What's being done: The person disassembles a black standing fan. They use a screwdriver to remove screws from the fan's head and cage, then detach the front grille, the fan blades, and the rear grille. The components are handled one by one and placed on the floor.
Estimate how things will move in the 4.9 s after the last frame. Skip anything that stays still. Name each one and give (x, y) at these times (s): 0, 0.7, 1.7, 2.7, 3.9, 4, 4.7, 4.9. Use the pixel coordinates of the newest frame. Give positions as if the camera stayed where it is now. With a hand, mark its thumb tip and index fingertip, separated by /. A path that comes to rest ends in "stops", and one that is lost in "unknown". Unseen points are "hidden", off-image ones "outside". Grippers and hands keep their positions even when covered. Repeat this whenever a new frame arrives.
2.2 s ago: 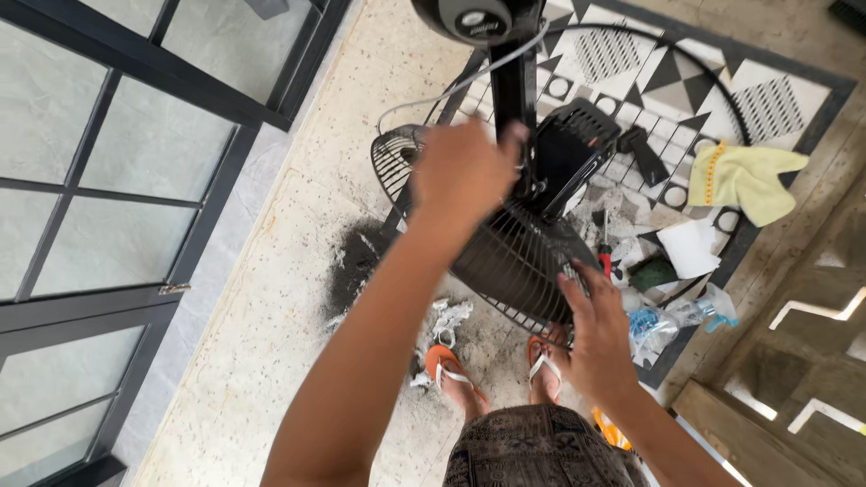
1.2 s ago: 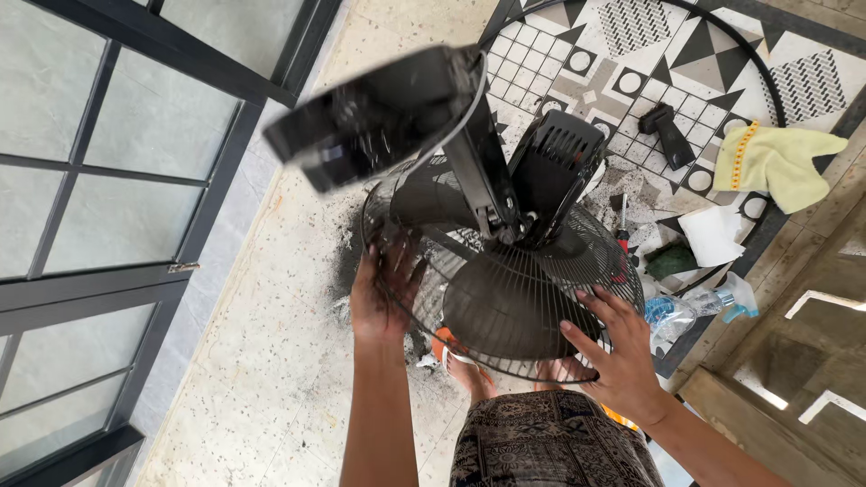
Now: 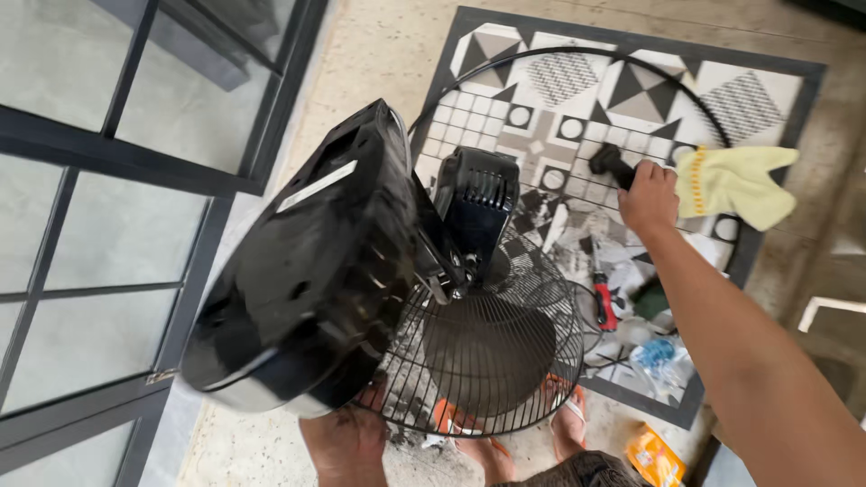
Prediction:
black electric fan: (440, 284) (424, 285) (444, 315) (438, 299) (410, 241) (399, 246) (239, 424) (265, 463)
small black brush: (617, 168) hidden hidden (265, 345) (487, 419) (462, 383) (295, 469) outside
left hand: (314, 367)/(324, 342) (363, 335)/(340, 320) (365, 357)/(355, 343) (311, 398)/(363, 319) (302, 272)/(315, 243) (311, 272)/(322, 241) (198, 449)/(192, 438) outside/(228, 479)
right hand: (621, 194)/(642, 173) (438, 334)/(427, 310) (406, 263)/(409, 257) (295, 354)/(270, 325) (541, 387)/(538, 370) (480, 377)/(510, 318) (344, 463)/(318, 421) outside/(331, 459)

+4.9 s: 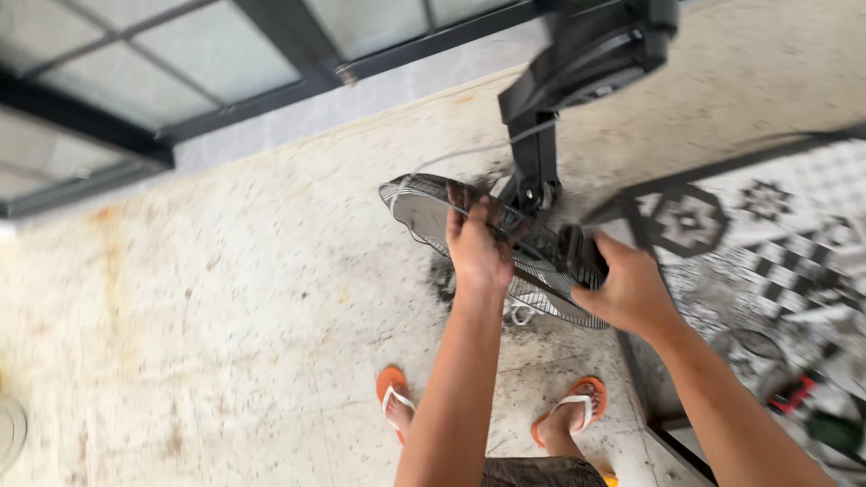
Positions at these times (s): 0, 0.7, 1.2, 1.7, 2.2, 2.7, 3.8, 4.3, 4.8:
black electric fan: (528, 203) (371, 284) (319, 310) (295, 309) (295, 309) (298, 319) stops
small black brush: (582, 257) (377, 290) (271, 290) (257, 247) (246, 266) (272, 291) (252, 271) (282, 237) (273, 222)
left hand: (485, 202)/(474, 188) (349, 318)/(351, 283) (272, 309)/(277, 306) (256, 303)/(262, 298) (266, 308)/(270, 303) (282, 327)/(287, 315) (249, 313)/(254, 304) (246, 332)/(249, 324) (245, 365)/(247, 357)
right hand: (575, 289)/(586, 248) (368, 315)/(381, 287) (280, 299)/(261, 292) (272, 256)/(257, 255) (257, 271)/(249, 265) (265, 293)/(273, 294) (266, 270)/(249, 264) (287, 242)/(282, 234) (266, 223)/(283, 220)

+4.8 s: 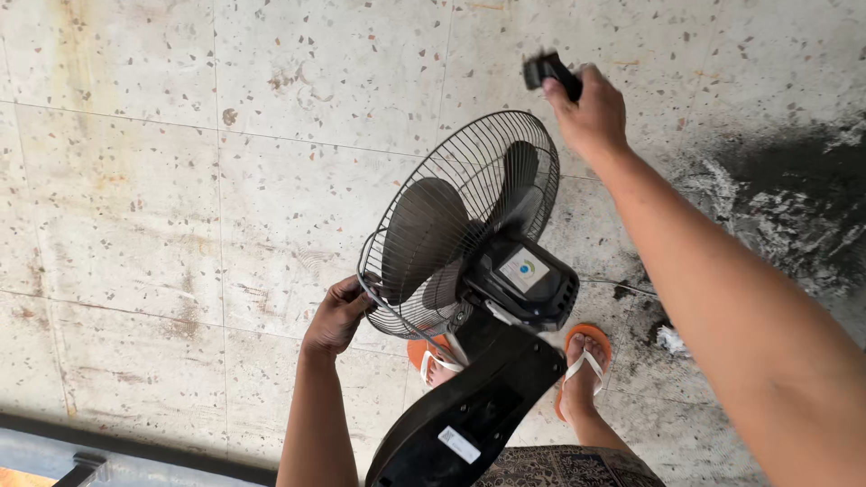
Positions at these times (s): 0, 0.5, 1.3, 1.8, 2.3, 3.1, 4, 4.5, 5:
black electric fan: (480, 264) (425, 278) (432, 285) (406, 249) (403, 210) (408, 209) (415, 208) (408, 209) (394, 219)
small black brush: (552, 74) (373, 182) (512, 199) (542, 164) (534, 229) (451, 253) (498, 226) (460, 221) (432, 197)
left hand: (376, 296)/(382, 283) (347, 233)/(321, 225) (396, 191)/(374, 215) (316, 164)/(310, 194) (360, 123)/(325, 127) (388, 278)/(375, 284) (409, 269)/(404, 274) (417, 271)/(407, 273) (408, 268)/(394, 269)
right hand: (547, 72)/(561, 80) (376, 206)/(395, 174) (500, 219)/(510, 188) (545, 173)/(546, 160) (532, 237)/(535, 219) (458, 264)/(451, 243) (492, 238)/(499, 212) (469, 234)/(460, 209) (449, 213)/(428, 199)

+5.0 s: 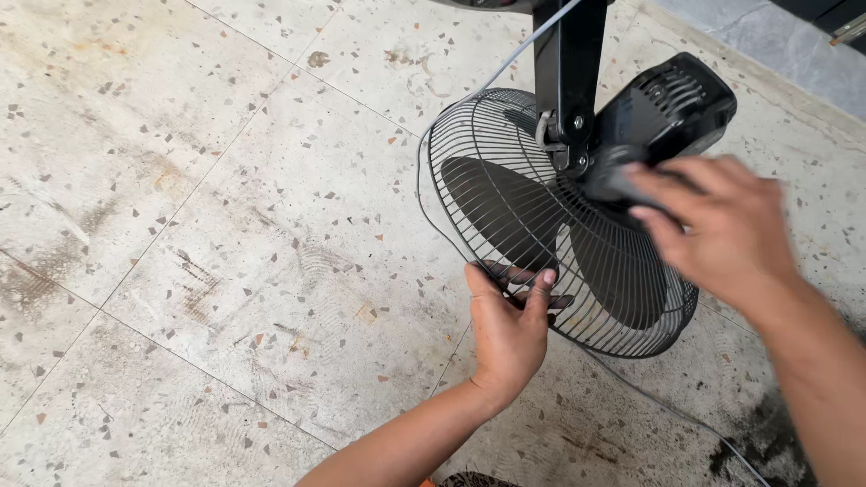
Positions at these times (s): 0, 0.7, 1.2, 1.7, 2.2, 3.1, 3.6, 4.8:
black electric fan: (575, 183) (580, 166) (572, 169) (620, 156) (665, 131) (659, 134) (656, 156) (627, 89)
small black brush: (629, 183) (728, 345) (684, 313) (695, 260) (707, 247) (778, 242) hidden hidden
left hand: (548, 274)/(513, 274) (500, 228)/(479, 239) (484, 287)/(473, 257) (568, 249)/(544, 231) (637, 211)/(605, 195) (605, 216)/(583, 212) (599, 249)/(600, 256) (570, 200)/(593, 196)
right hand: (640, 216)/(625, 181) (750, 347)/(739, 334) (677, 350)/(689, 336) (691, 244)/(698, 245) (722, 228)/(720, 235) (785, 215)/(781, 226) (661, 199)/(678, 199) (592, 124)/(586, 119)

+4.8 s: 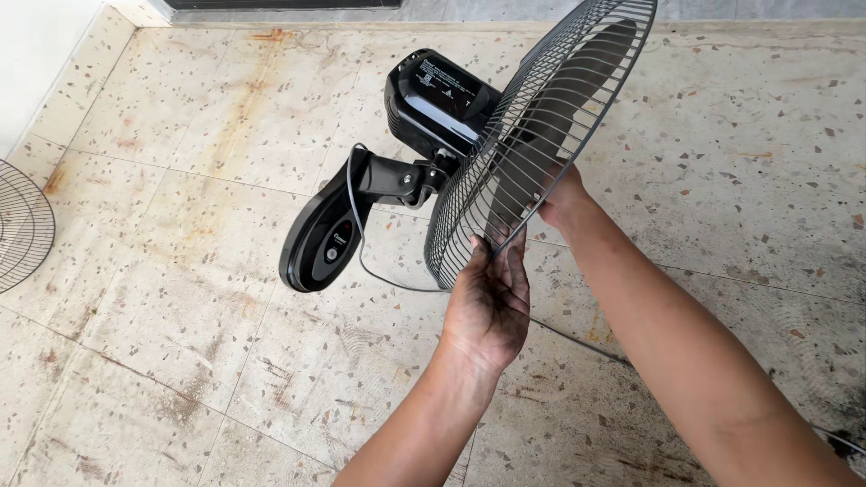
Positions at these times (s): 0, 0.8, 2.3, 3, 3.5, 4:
black electric fan: (480, 152) (458, 182) (471, 180) (484, 160) (509, 191) (506, 208)
left hand: (478, 244)/(490, 236) (429, 255)/(420, 245) (515, 210)/(493, 180) (536, 208)/(508, 209) (521, 230)/(532, 231) (534, 218)/(552, 210)
right hand: (528, 156)/(524, 152) (513, 173)/(512, 189) (538, 160)/(533, 164) (536, 153)/(532, 158) (552, 206)/(543, 206) (545, 233)/(538, 239)

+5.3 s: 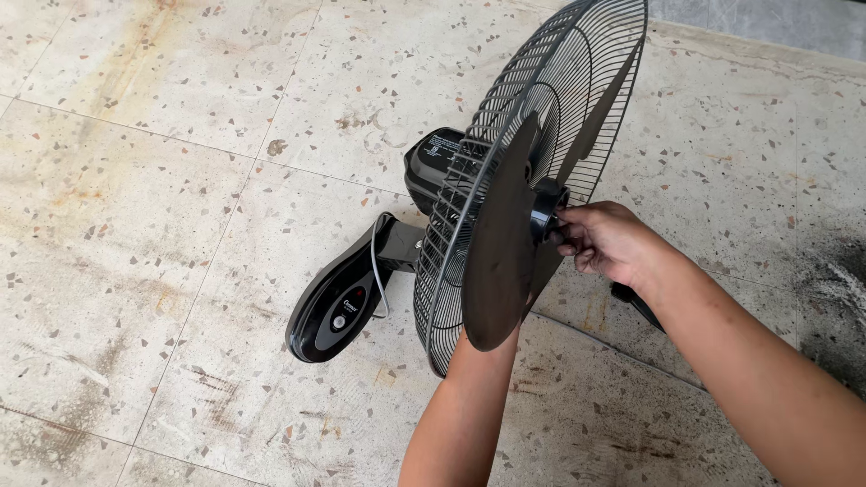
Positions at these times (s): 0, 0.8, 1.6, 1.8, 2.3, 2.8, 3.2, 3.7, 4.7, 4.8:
small black brush: (636, 302) (636, 302) hidden hidden hidden hidden (649, 306) (637, 250) (559, 206) (553, 223)
left hand: (514, 231)/(526, 220) (501, 244)/(509, 233) (508, 241)/(515, 229) (518, 233)/(524, 221) (517, 243)/(521, 230) (506, 254)/(506, 242) (511, 283)/(504, 271) (502, 276)/(496, 272) (483, 299)/(480, 295) (484, 294)/(478, 290)
right hand: (561, 214)/(558, 225) (554, 232)/(558, 226) (551, 220)/(545, 227) (555, 215)/(551, 230) (561, 224)/(555, 220) (548, 231)/(544, 235) (611, 282)/(620, 265) (654, 278)/(661, 246) (576, 222)/(564, 200) (562, 240)/(540, 221)

